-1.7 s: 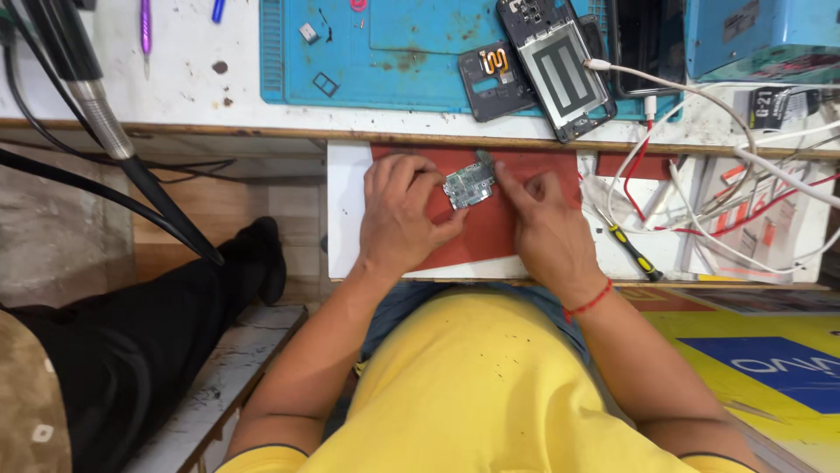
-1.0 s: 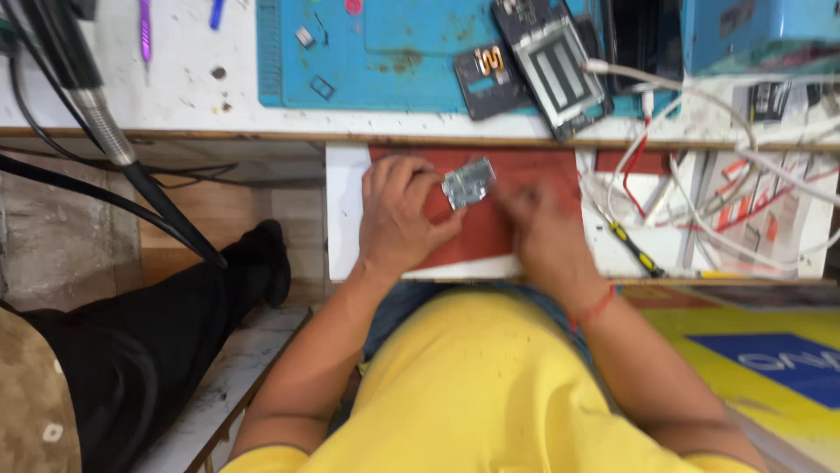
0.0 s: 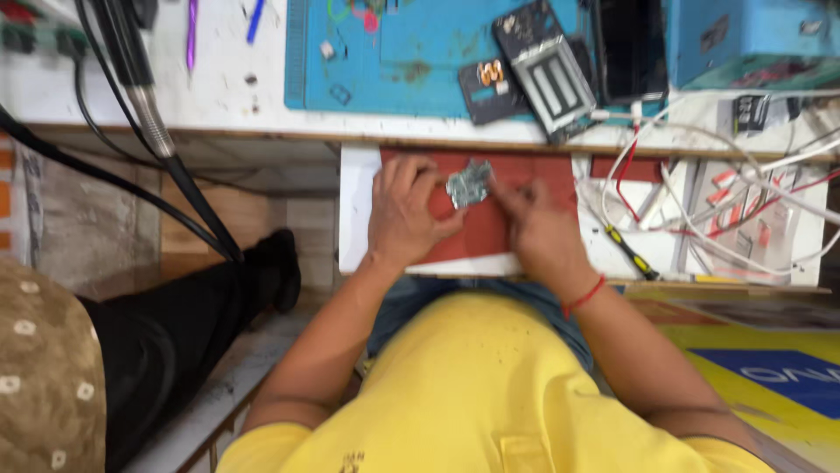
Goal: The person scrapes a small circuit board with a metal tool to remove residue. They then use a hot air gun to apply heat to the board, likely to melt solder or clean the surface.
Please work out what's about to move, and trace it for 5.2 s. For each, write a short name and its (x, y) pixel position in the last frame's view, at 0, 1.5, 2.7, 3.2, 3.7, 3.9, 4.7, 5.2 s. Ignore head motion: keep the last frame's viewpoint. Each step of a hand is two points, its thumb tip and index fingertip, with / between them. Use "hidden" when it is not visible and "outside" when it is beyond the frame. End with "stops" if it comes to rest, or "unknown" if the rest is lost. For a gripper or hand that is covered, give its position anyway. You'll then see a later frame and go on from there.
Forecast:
small metal scraper blade: (478, 172) (479, 164) (481, 160) (477, 180) (472, 171) (474, 162) (464, 181) (457, 191)
right hand: (516, 214)/(489, 177) (517, 218)/(492, 176) (522, 213)/(492, 172) (515, 224)/(486, 188) (512, 218)/(485, 179) (512, 212)/(487, 174) (515, 223)/(481, 187) (502, 229)/(466, 194)

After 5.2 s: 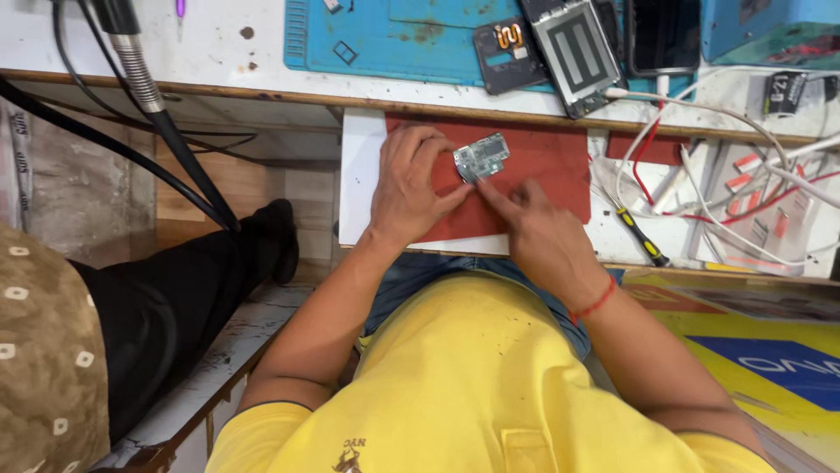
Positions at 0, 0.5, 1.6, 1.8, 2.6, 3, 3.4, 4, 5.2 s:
small metal scraper blade: (469, 171) (467, 165) (480, 156) (467, 166) (469, 168) (480, 155) (482, 144) (471, 166) (479, 159)
right hand: (514, 213)/(478, 175) (515, 214)/(480, 180) (518, 198)/(489, 160) (511, 204)/(479, 169) (517, 210)/(482, 171) (526, 199)/(497, 162) (520, 188)/(496, 156) (521, 214)/(488, 173) (525, 212)/(492, 173)

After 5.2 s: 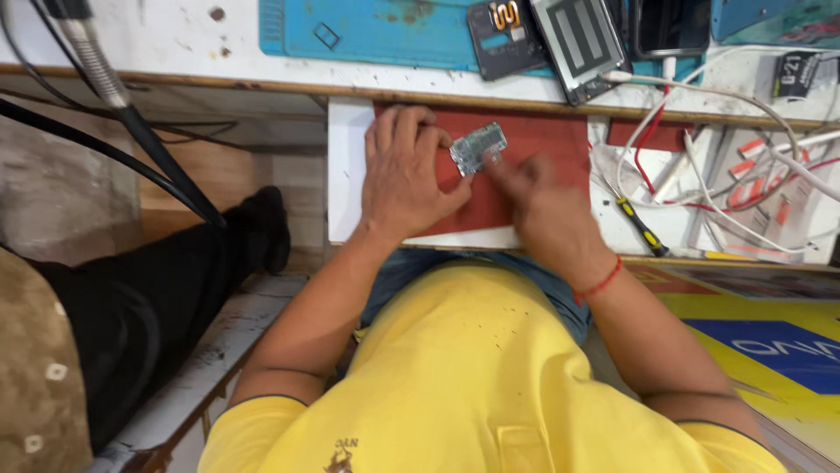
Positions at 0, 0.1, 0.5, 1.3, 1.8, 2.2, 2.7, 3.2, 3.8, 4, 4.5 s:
small green circuit board: (478, 148) (476, 158) (478, 153) (475, 158) (473, 155) (480, 156) (477, 156) (472, 162) stops
small metal scraper blade: (476, 151) (473, 162) (474, 151) (487, 143) (489, 133) (469, 168) (470, 165) (462, 170) (488, 143) (480, 158) (484, 147)
right hand: (526, 205)/(491, 165) (523, 200)/(489, 162) (521, 193)/(487, 154) (529, 190)/(502, 154) (527, 191)/(501, 149) (515, 206)/(470, 163) (519, 205)/(482, 167) (516, 215)/(479, 178) (529, 190)/(501, 150) (517, 197)/(492, 164) (526, 196)/(500, 160)

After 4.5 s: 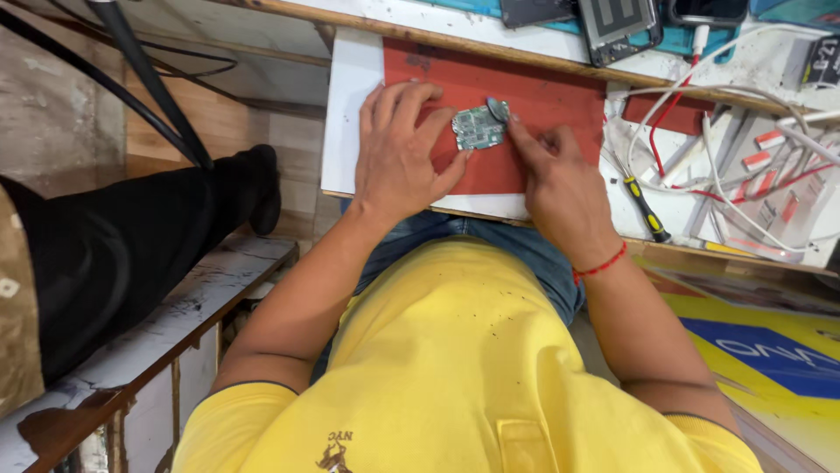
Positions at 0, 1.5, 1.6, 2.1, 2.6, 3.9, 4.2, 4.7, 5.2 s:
small metal scraper blade: (497, 110) (489, 114) (476, 132) (479, 120) (473, 118) (481, 128) (473, 135) (485, 125) (495, 111)
left hand: (463, 157)/(451, 115) (472, 157)/(452, 116) (471, 153)/(450, 116) (471, 153)/(451, 103) (470, 155)/(450, 96) (473, 159)/(457, 114) stops
right hand: (536, 170)/(512, 127) (527, 172)/(501, 126) (520, 182)/(491, 138) (520, 172)/(491, 130) (513, 169)/(484, 123) (531, 186)/(501, 140) (527, 185)/(491, 144) (534, 179)/(501, 130) (539, 171)/(512, 115)

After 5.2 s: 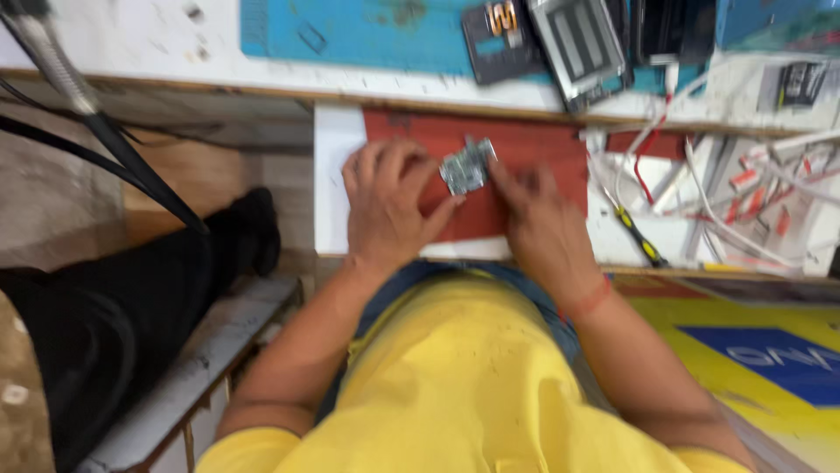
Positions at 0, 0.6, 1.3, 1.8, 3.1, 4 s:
small metal scraper blade: (475, 150) (481, 132) (466, 164) (467, 179) (468, 145) (470, 148)
right hand: (525, 203)/(492, 153) (525, 195)/(494, 143) (522, 213)/(486, 174) (515, 219)/(476, 177) (517, 205)/(485, 161) (522, 206)/(491, 164)

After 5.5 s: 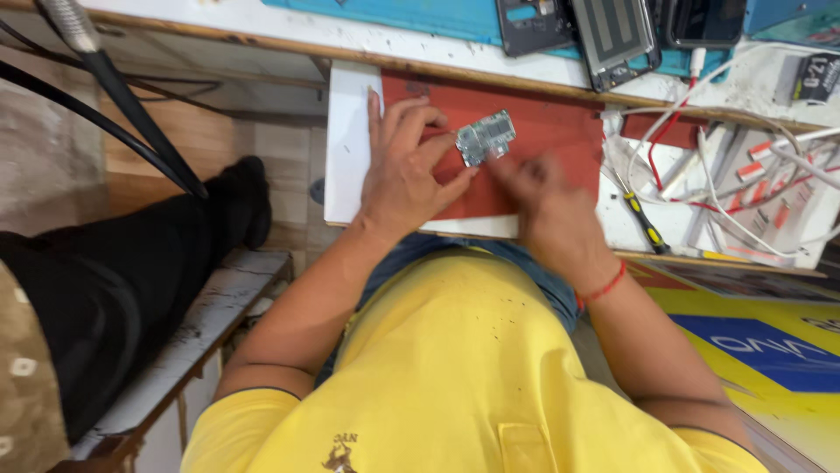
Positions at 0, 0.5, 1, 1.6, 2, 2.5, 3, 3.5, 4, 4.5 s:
small metal scraper blade: (480, 148) (476, 144) (482, 148) (473, 156) (474, 143) (482, 134) (486, 144) (490, 122) (498, 117) (475, 156)
left hand: (468, 177)/(456, 145) (472, 178)/(457, 144) (469, 184)/(455, 149) (470, 181)/(455, 140) (466, 180)/(451, 143) (468, 176)/(452, 143) (468, 174)/(453, 138) (467, 173)/(451, 135) (473, 172)/(459, 118) (468, 178)/(446, 139)
right hand: (532, 200)/(495, 155) (535, 199)/(493, 158) (529, 197)/(499, 157) (525, 203)/(489, 157) (524, 197)/(492, 154) (526, 188)/(497, 152) (531, 184)/(497, 143) (531, 173)/(503, 133) (535, 181)/(511, 133) (523, 207)/(497, 169)

